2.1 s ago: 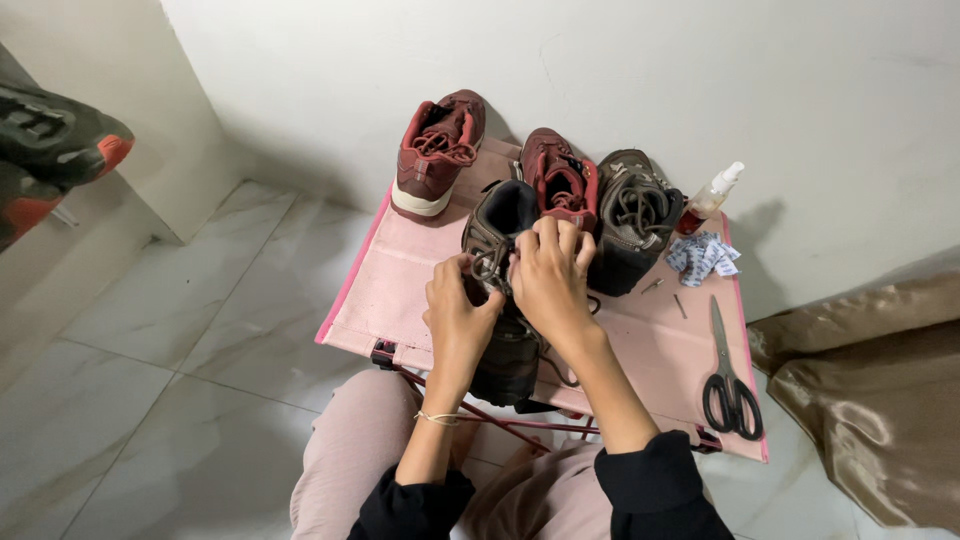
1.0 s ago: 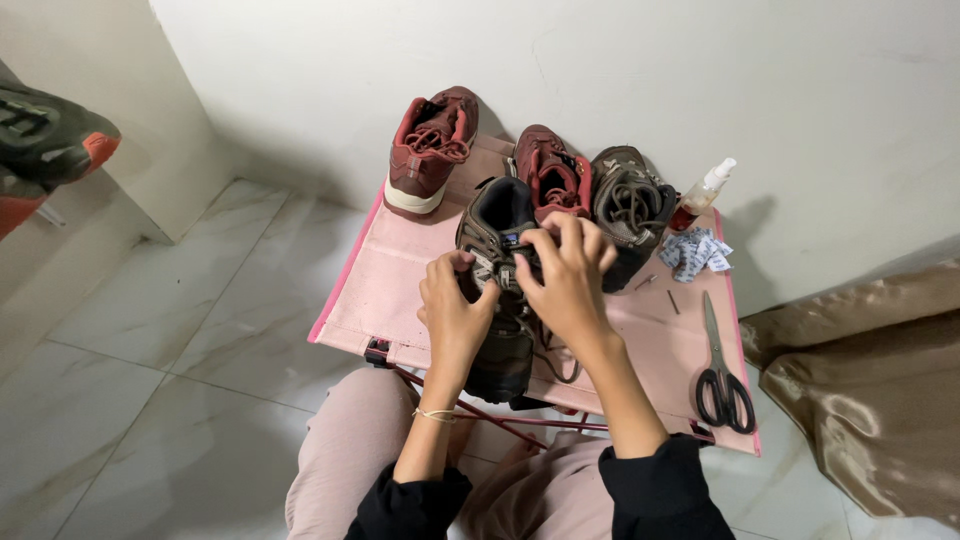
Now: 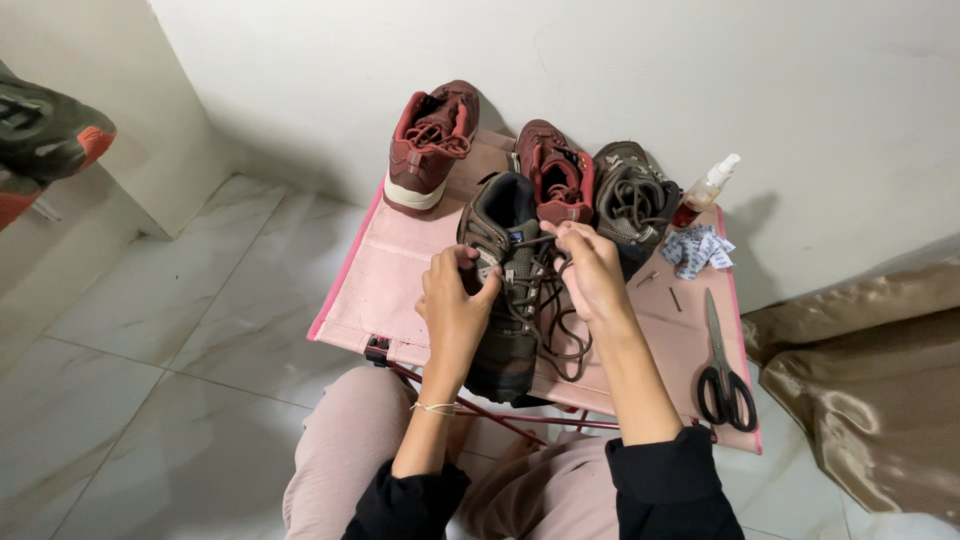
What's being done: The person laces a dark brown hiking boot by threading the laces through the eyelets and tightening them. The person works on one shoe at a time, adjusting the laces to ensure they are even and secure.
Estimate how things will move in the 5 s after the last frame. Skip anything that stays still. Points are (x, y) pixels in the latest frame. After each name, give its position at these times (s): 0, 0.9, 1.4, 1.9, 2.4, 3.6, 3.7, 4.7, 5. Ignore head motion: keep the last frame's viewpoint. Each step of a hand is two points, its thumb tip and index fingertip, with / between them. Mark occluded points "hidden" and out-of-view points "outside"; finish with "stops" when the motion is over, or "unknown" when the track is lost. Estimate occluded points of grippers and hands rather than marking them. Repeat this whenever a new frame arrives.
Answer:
left hand: (497, 272)/(473, 258) (508, 261)/(471, 251) (500, 256)/(472, 247) (490, 263)/(473, 252) (492, 275)/(473, 253) (490, 254)/(493, 217) (504, 250)/(492, 219) (537, 309)/(538, 297) (528, 290)/(539, 260)
right hand: (555, 233)/(551, 244) (531, 256)/(544, 267) (550, 237)/(567, 255) (580, 226)/(585, 246) (542, 258)/(542, 258) (553, 236)/(547, 247) (549, 243)/(545, 243) (542, 285)/(544, 277) (545, 262)/(545, 265)

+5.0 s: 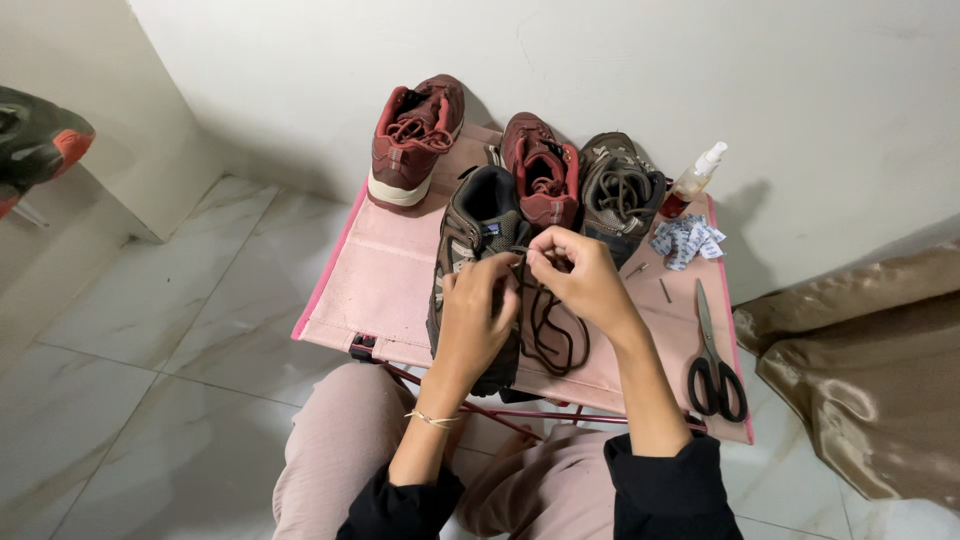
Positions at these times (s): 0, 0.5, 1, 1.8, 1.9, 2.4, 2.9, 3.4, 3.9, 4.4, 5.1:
brown shoelace: (537, 300) (530, 282) (521, 276) (525, 269) (534, 282) (526, 282) (508, 267) (527, 291) (520, 299) (514, 297) (515, 305)
left hand: (511, 286)/(521, 255) (453, 253)/(462, 251) (443, 243)/(464, 241) (429, 258)/(398, 222) (474, 257)/(477, 232) (462, 262)/(506, 264) (375, 270)/(417, 276) (489, 269)/(475, 252) (511, 274)/(488, 270) (478, 240)/(452, 230) (467, 239)/(455, 228)
right hand: (527, 257)/(527, 260) (578, 238)/(569, 232) (550, 244)/(541, 234) (606, 237)/(600, 205) (576, 240)/(569, 212) (555, 273)/(551, 265) (585, 243)/(584, 227) (559, 246)/(553, 246) (505, 259)/(502, 248) (507, 236)/(507, 231) (487, 233)/(483, 233)

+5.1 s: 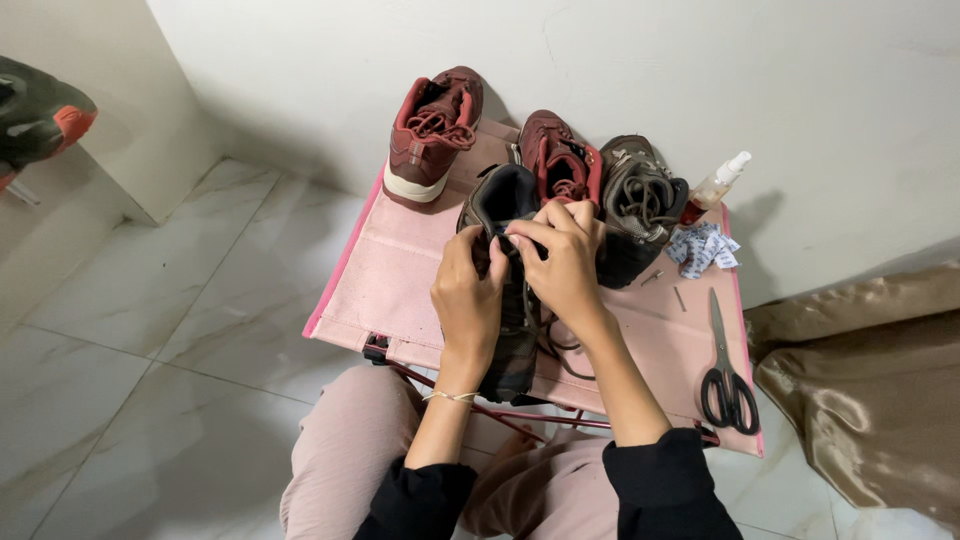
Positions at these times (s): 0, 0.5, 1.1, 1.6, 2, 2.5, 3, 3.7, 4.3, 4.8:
brown shoelace: (538, 310) (538, 313) (537, 313) (517, 288) (522, 278) (501, 269) (519, 276) (516, 277) (511, 278) (519, 275)
left hand: (491, 240)/(480, 228) (492, 241)/(468, 223) (492, 239)/(476, 228) (456, 232)/(463, 231) (444, 233)/(449, 231) (342, 260)/(355, 266) (480, 234)/(486, 245) (487, 247)/(448, 225) (426, 236)/(441, 247) (494, 250)/(495, 255)
right hand: (513, 235)/(509, 234) (523, 229)/(513, 236) (505, 229)/(502, 229) (520, 230)/(505, 235) (546, 239)/(524, 234) (560, 234)/(533, 233) (545, 248)/(525, 239) (545, 247)/(529, 240) (547, 249)/(529, 240) (553, 250)/(538, 250)

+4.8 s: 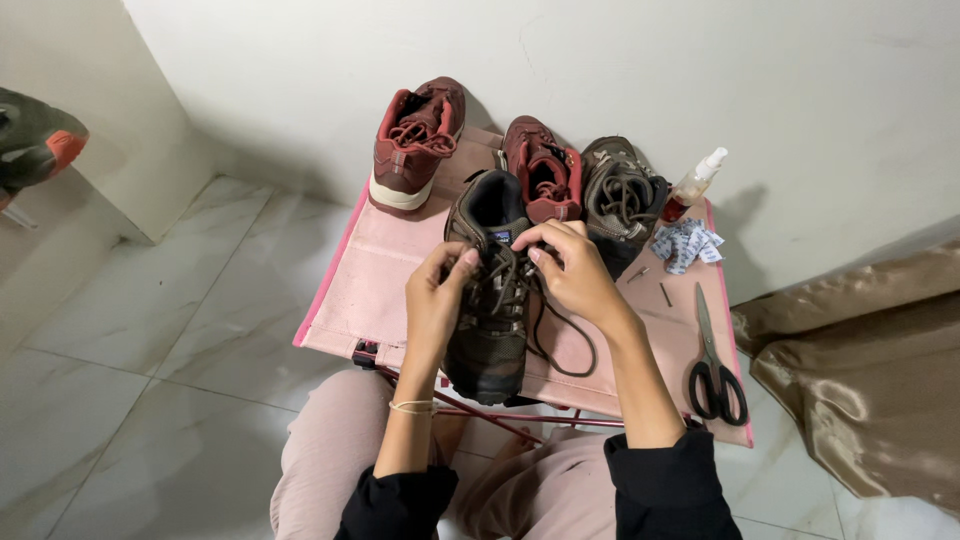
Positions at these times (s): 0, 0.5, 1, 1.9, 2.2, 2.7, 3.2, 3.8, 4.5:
left hand: (473, 253)/(475, 258) (468, 241)/(436, 231) (424, 239)/(440, 243) (463, 253)/(464, 265) (461, 255)/(460, 268) (460, 257)/(455, 282) (455, 260)/(459, 282) (450, 258)/(439, 273) (449, 253)/(448, 274)
right hand: (531, 251)/(516, 251) (530, 254)/(517, 255) (529, 254)/(518, 255) (521, 262)/(515, 249) (517, 265)/(514, 247) (529, 253)/(534, 253) (552, 241)/(552, 247) (554, 236)/(549, 239) (546, 258)/(544, 264)

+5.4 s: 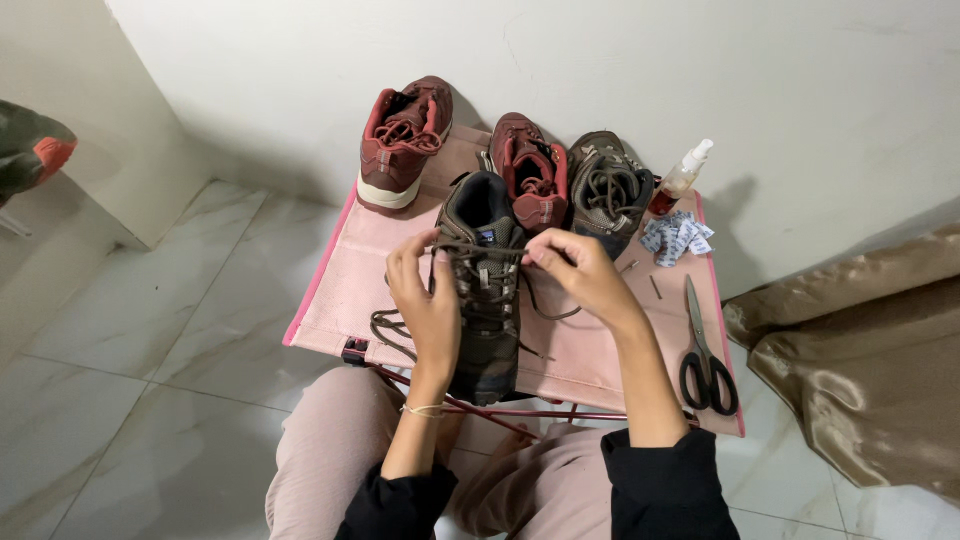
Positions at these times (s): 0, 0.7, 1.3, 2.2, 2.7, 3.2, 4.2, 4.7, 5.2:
brown shoelace: (482, 261) (484, 270) (484, 274) (459, 266) (401, 288) (398, 285) stops
left hand: (442, 254)/(437, 231) (471, 282)/(467, 226) (491, 271)/(487, 245) (454, 257)/(459, 251) (467, 269)/(496, 249) (476, 268)/(494, 258) (497, 244)/(502, 247) stops
right hand: (529, 246)/(518, 253) (508, 263)/(497, 266) (507, 264)/(496, 264) (529, 253)/(520, 253) (502, 263)/(505, 262) (500, 253)/(504, 256) (518, 256)/(527, 248) (534, 246)/(525, 241) (503, 259)/(522, 249)

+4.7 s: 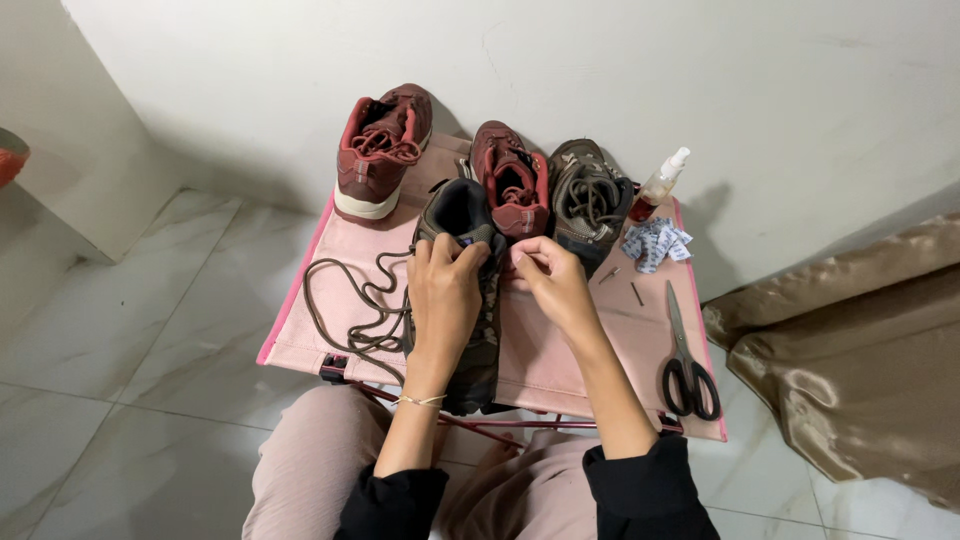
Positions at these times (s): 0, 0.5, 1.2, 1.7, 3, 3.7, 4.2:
left hand: (478, 254)/(483, 255) (484, 255)/(487, 254) (483, 252)/(483, 252) (483, 258)/(484, 250) (486, 253)/(490, 251) (473, 264)/(462, 256) (484, 253)/(478, 247)
right hand: (516, 257)/(507, 252) (485, 270)/(504, 260) (495, 271)/(504, 264) (499, 264)/(514, 250) (503, 269)/(511, 255) (503, 268)/(510, 256) (509, 257)/(512, 257)

